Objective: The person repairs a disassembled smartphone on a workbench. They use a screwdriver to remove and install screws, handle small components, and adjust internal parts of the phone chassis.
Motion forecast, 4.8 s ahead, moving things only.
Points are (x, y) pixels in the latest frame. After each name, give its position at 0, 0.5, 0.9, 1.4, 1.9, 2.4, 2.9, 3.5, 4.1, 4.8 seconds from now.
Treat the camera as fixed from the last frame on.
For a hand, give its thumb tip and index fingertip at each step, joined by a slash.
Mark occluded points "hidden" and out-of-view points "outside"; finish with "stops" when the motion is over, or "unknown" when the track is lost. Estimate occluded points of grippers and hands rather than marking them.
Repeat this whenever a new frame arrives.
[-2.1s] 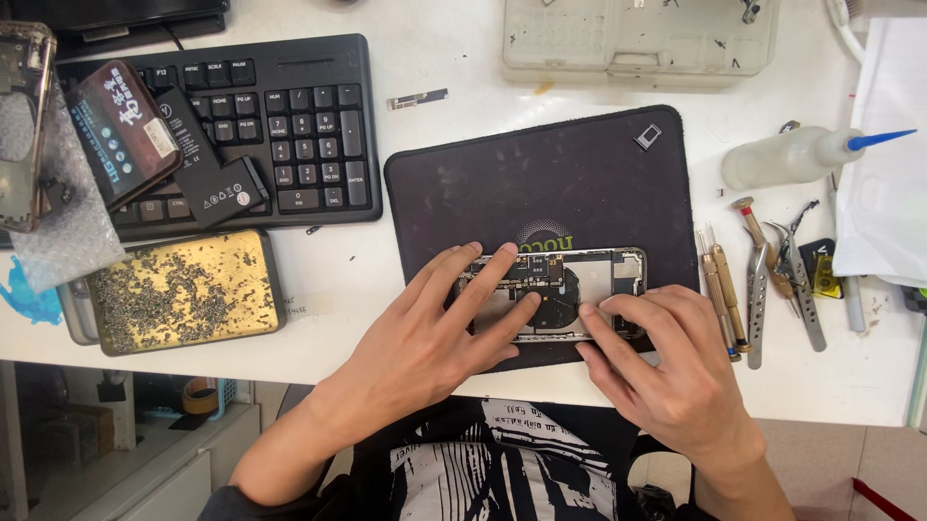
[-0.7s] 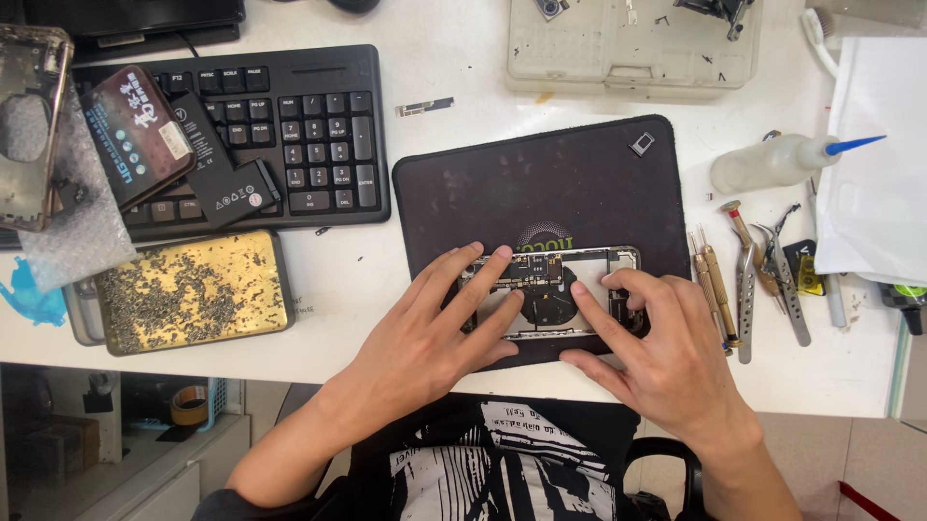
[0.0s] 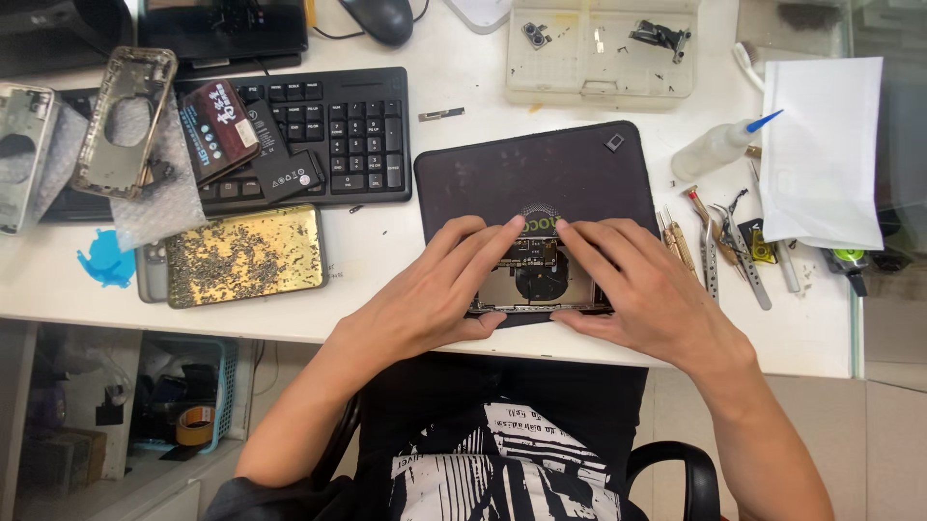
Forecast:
open smartphone chassis with logic board: (539, 278) (541, 356) (545, 391) (554, 323) (553, 264) (553, 245) (549, 265) (538, 266) stops
small front camera module with flex cables: (671, 39) (671, 39) (671, 39) (671, 39) (671, 39) (671, 39) (671, 39) (663, 63) (666, 67) (656, 30)
left hand: (493, 322)/(515, 218) (506, 441)/(459, 286) (510, 466)/(543, 333) (483, 397)/(483, 316) (274, 313)/(255, 279) (369, 211)/(360, 170) (645, 66)/(657, 37) (645, 71)/(632, 55) (636, 70)/(633, 72) (638, 40)/(639, 42)
right hand: (556, 317)/(562, 225) (556, 405)/(601, 314) (548, 447)/(589, 358) (550, 375)/(602, 311) (520, 308)/(591, 282) (518, 286)/(600, 249) (555, 287)/(618, 236) (572, 284)/(616, 238) (577, 281)/(615, 240) (575, 285)/(607, 247)

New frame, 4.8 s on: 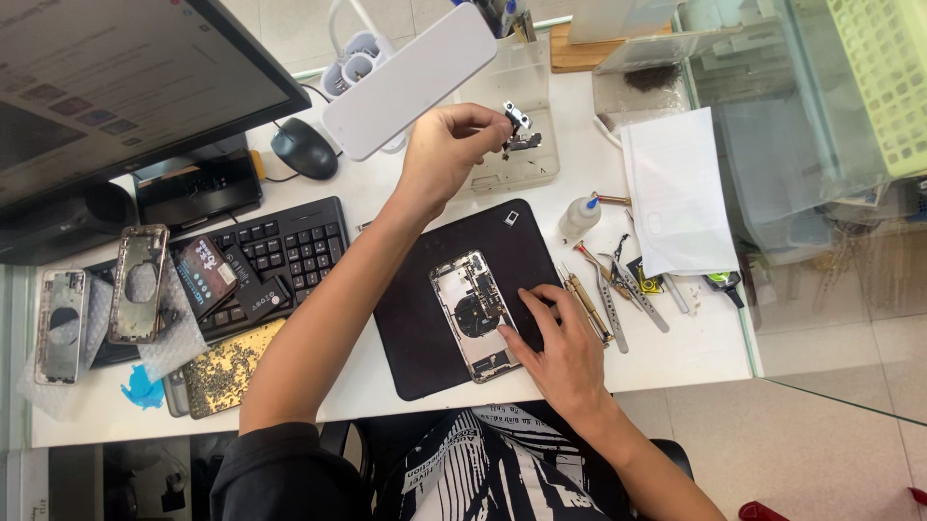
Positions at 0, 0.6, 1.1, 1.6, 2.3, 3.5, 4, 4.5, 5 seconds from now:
small front camera module with flex cables: (516, 120) (504, 160) (483, 292) (446, 277) (451, 267) (441, 264) stops
left hand: (504, 130)/(508, 129) (491, 173)/(498, 171) (476, 312)/(459, 293) (448, 296)/(432, 279) (437, 277)/(426, 271) (436, 295)/(425, 267) stops
right hand: (504, 329)/(525, 292) (507, 326)/(525, 293) (510, 311)/(500, 295) (466, 270)/(459, 246) (476, 279)/(470, 264) (463, 268)/(455, 251) stops

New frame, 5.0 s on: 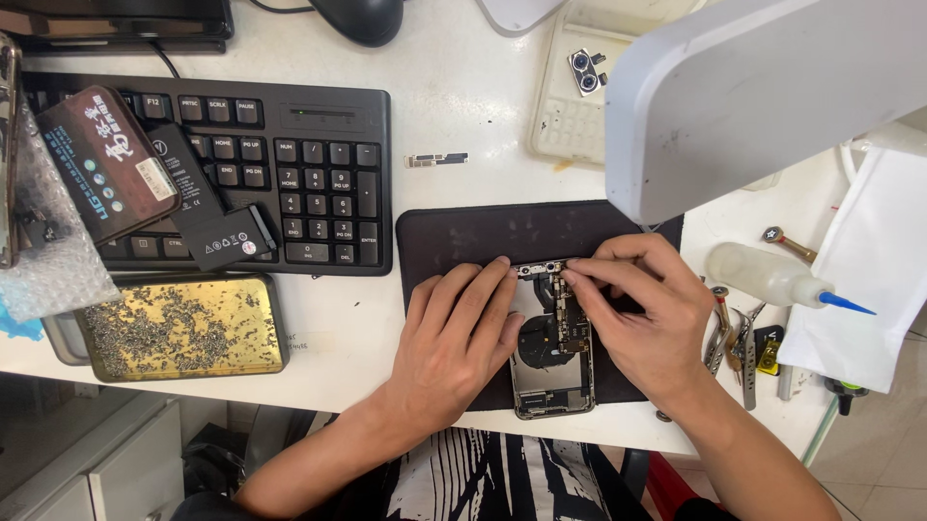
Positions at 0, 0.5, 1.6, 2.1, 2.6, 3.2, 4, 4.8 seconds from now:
right hand: (571, 275)/(576, 258) (579, 280)/(577, 262) (574, 318)/(564, 292) (574, 318)/(563, 291) (572, 320)/(560, 291) (576, 318)/(561, 290) (575, 332)/(558, 304) (578, 332)/(559, 306)

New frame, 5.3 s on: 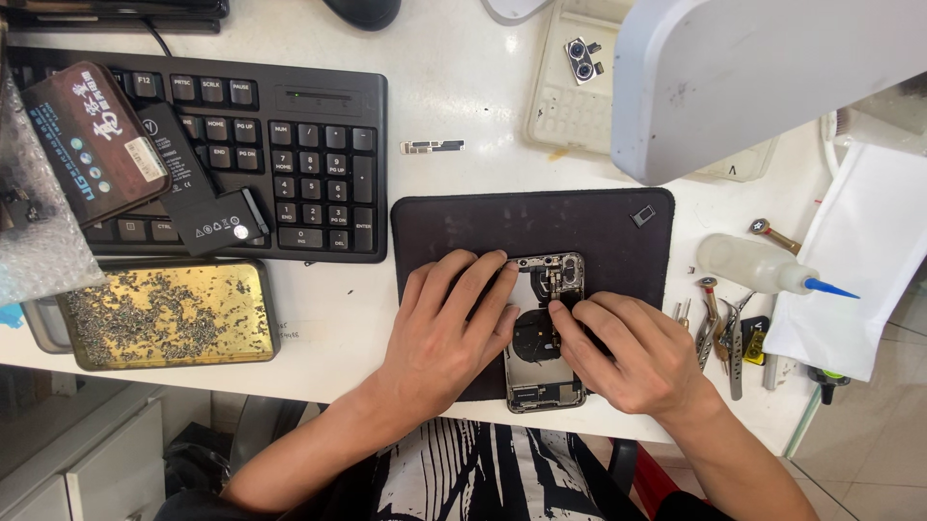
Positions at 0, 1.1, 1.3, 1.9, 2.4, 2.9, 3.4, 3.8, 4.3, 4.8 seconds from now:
right hand: (566, 324)/(555, 304) (566, 319)/(555, 297) (560, 328)/(554, 308) (562, 326)/(558, 296) (565, 325)/(556, 300) (592, 324)/(574, 303) (576, 334)/(559, 312) (572, 336)/(560, 308) (567, 331)/(558, 307) (577, 293)/(566, 266)

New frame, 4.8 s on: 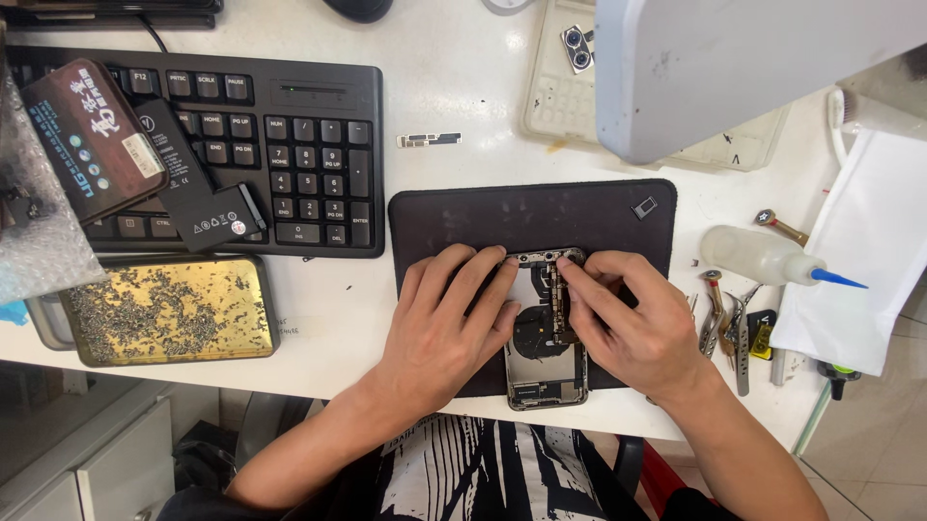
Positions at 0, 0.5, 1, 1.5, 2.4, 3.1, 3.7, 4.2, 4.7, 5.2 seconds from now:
open smartphone chassis with logic board: (546, 329) (546, 329) (546, 329) (546, 329) (546, 329) (546, 331) (535, 432) (533, 436) (529, 443) (530, 454)
small front camera module with flex cables: (539, 258) (539, 258) (539, 258) (539, 258) (539, 258) (533, 269) (494, 363) (495, 368) (490, 382) (492, 393)
left hand: (511, 309)/(510, 264) (511, 302)/(509, 259) (513, 305)/(511, 258) (497, 345)/(500, 313) (491, 406)/(497, 387) (486, 378)/(491, 361) (443, 365)/(544, 359) (458, 369)/(552, 365) (447, 390)/(518, 368) (443, 411)/(510, 371)
right hand: (577, 287)/(565, 259) (570, 285)/(557, 255) (584, 281)/(575, 255) (634, 336)/(632, 309) (640, 364)/(658, 349) (519, 387)/(611, 336) (513, 493)/(606, 444) (519, 504)/(617, 445) (509, 515)/(609, 453) (508, 520)/(608, 463)

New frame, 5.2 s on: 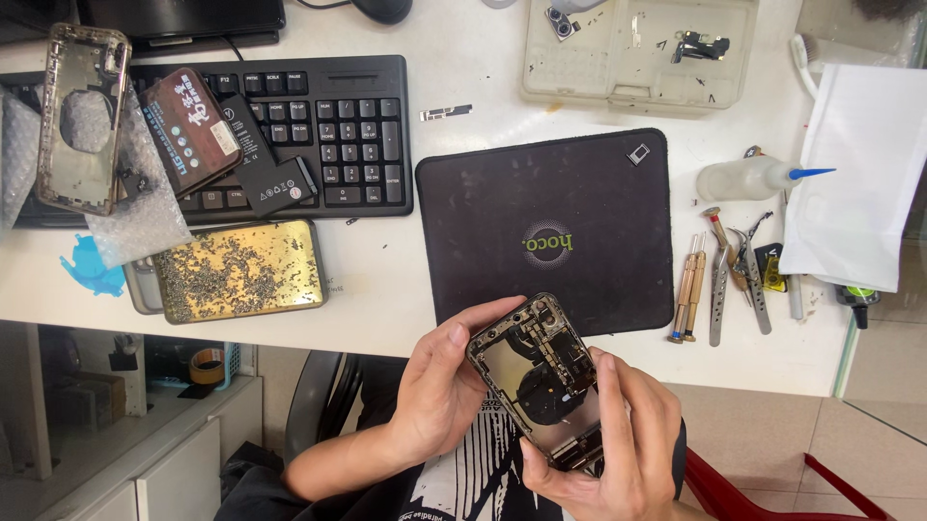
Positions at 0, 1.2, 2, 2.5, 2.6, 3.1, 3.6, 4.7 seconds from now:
open smartphone chassis with logic board: (545, 382) (543, 383) (553, 380) (562, 376) (555, 373) (543, 355) (575, 340) (574, 298)
small front camera module with flex cables: (504, 324) (501, 324) (512, 322) (518, 320) (512, 320) (511, 301) (545, 285) (557, 240)
left hand: (459, 324)/(519, 303) (454, 325)/(507, 307) (466, 324)/(518, 306) (479, 331)/(526, 304) (490, 341)/(522, 304) (514, 334)/(521, 285) (506, 355)/(525, 280) (522, 341)/(508, 263)
right hand: (527, 435)/(610, 362) (529, 436)/(612, 361) (539, 434)/(620, 354) (540, 430)/(591, 343) (537, 430)/(576, 346) (524, 404)/(589, 323) (570, 409)/(606, 280) (545, 342)/(633, 266)

